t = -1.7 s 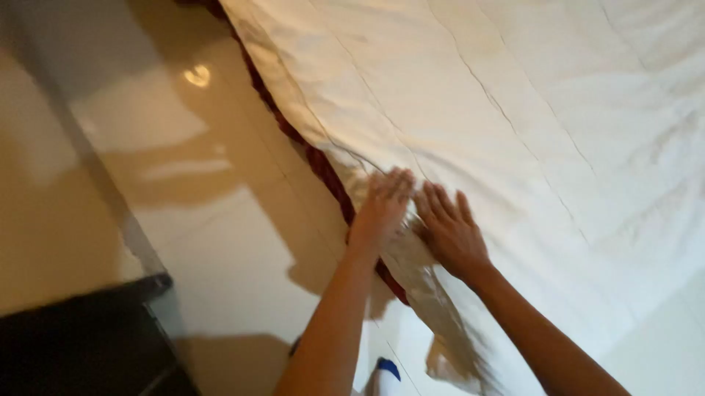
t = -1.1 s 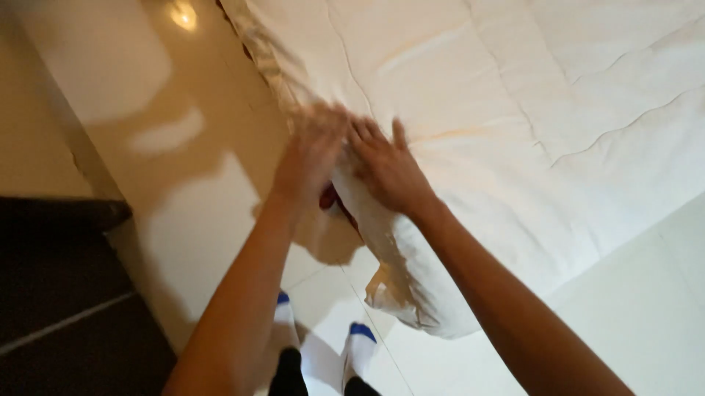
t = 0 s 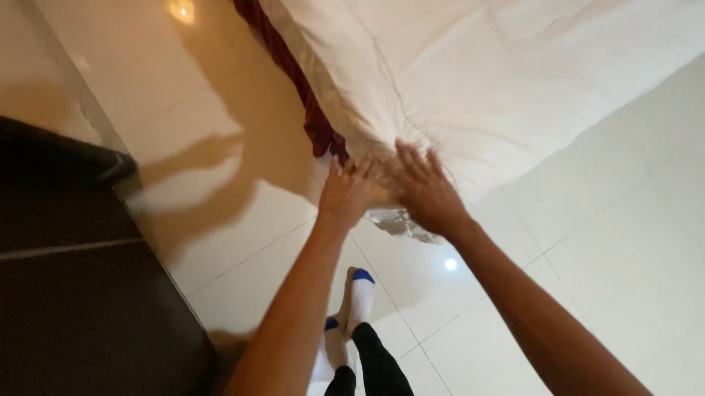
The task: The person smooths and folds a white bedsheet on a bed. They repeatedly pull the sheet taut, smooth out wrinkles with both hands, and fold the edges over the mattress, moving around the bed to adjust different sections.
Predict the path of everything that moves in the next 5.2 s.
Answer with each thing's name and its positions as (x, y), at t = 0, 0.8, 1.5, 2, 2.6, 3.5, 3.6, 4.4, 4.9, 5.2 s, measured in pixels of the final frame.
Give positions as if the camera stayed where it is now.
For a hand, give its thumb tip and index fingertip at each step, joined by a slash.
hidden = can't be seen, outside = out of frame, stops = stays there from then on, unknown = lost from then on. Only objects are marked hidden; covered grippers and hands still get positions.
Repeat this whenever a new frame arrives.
white quilted bedsheet: (463, 82) outside stops
left hand: (361, 181)/(381, 152) (492, 233)/(486, 188) outside outside outside outside outside outside outside outside
right hand: (397, 195)/(383, 157) (527, 239)/(534, 192) outside outside outside outside outside outside outside outside

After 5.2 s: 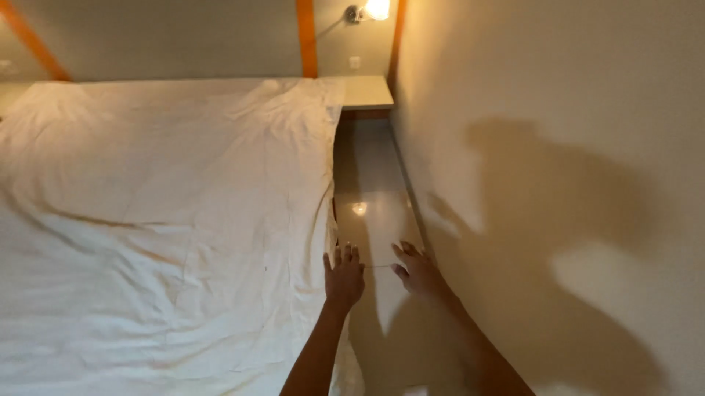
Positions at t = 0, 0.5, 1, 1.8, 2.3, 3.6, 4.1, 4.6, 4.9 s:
white quilted bedsheet: (171, 231) (171, 231) (171, 231) (171, 231) (171, 231) (171, 231) (217, 111) (218, 106) (217, 103)
left hand: (362, 271)/(356, 251) (352, 248)/(338, 235) (338, 209)/(324, 199) (316, 116)/(304, 111) (296, 80)/(287, 77) (241, 92)/(231, 83) (242, 97)/(237, 91) (225, 71)/(219, 64) (229, 73)/(220, 67)
right hand: (396, 271)/(397, 249) (371, 229)/(366, 216) (355, 189)/(354, 189) (332, 102)/(325, 94) (312, 68)/(307, 62) (243, 81)/(240, 74) (246, 88)/(240, 84) (230, 67)/(225, 62) (233, 75)/(226, 67)

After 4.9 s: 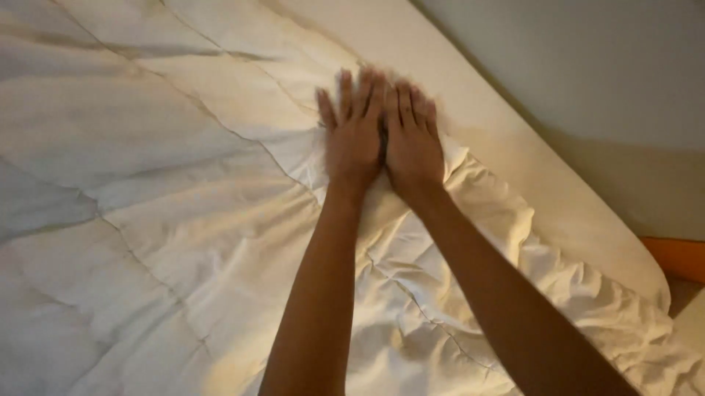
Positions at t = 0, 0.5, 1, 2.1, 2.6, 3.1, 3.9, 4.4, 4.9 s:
white quilted bedsheet: (237, 204) (251, 231) (318, 273) (315, 316) (273, 374) (244, 381) outside stops
left hand: (382, 115)/(378, 73) (384, 139)/(372, 93) (507, 261)/(518, 200) (479, 371)/(461, 301) (473, 338)/(485, 307) (424, 363)/(482, 342) outside/(527, 361) outside outside
right hand: (388, 129)/(395, 86) (392, 168)/(399, 127) (490, 259)/(546, 210) (463, 351)/(480, 293) (513, 315)/(515, 289) (514, 323)/(562, 290) (543, 377)/(585, 339) (441, 368)/(459, 333) outside

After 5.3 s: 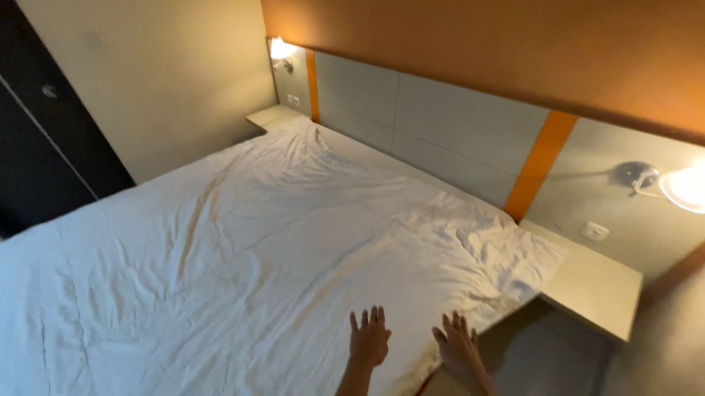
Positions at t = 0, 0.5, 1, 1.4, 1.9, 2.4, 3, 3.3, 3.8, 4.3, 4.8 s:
left hand: (389, 332)/(379, 308) outside/(335, 388) outside outside outside outside outside outside outside outside outside
right hand: (437, 330)/(447, 315) outside/(402, 378) outside outside outside outside outside outside outside outside outside

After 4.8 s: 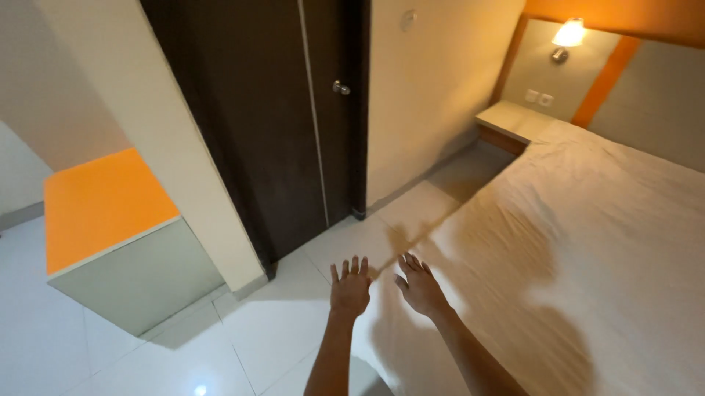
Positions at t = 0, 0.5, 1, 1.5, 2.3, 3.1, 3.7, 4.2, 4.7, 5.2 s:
white quilted bedsheet: (562, 275) (562, 275) (562, 275) (562, 275) (562, 275) (562, 275) (562, 275) (562, 275) (622, 193) (632, 192)
left hand: (367, 278)/(359, 256) (333, 206)/(334, 191) (385, 180)/(388, 169) (419, 152)/(422, 143) (513, 110)/(520, 100) (564, 70)/(571, 60) (576, 109)/(585, 103) (619, 171)/(637, 166) (647, 181)/(659, 174) (645, 171)/(657, 165)
right hand: (395, 275)/(400, 252) (368, 203)/(377, 188) (404, 182)/(418, 171) (438, 154)/(453, 146) (514, 118)/(532, 112) (569, 72)/(586, 67) (594, 108)/(610, 106) (641, 178)/(650, 174) (657, 184)/(667, 177) (660, 170)/(667, 162)

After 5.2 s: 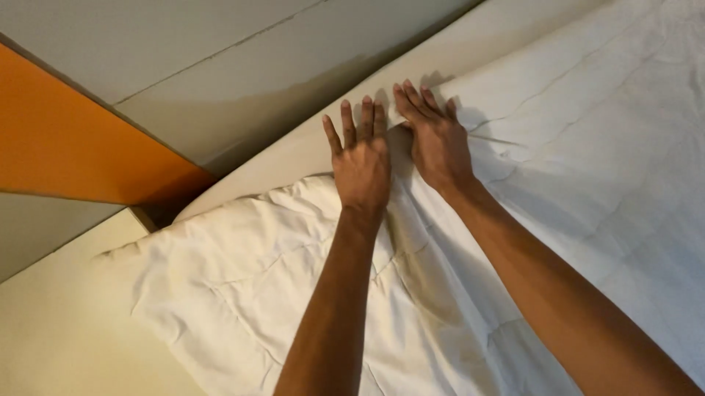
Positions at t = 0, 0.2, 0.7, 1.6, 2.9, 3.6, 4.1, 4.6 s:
white quilted bedsheet: (474, 253) (469, 237) (466, 235) (492, 205) (480, 218) (495, 258) (504, 243) (537, 281)
left hand: (376, 142)/(377, 104) (377, 134)/(367, 102) (354, 174)/(316, 124) (294, 146)/(268, 109) (249, 227)/(234, 198) (240, 278)/(196, 252) outside/(328, 372) outside/(412, 387)
right hand: (411, 123)/(396, 88) (400, 124)/(391, 88) (354, 175)/(332, 132) (321, 133)/(311, 97) (248, 248)/(234, 220) (294, 296)/(293, 237) outside/(361, 377) outside

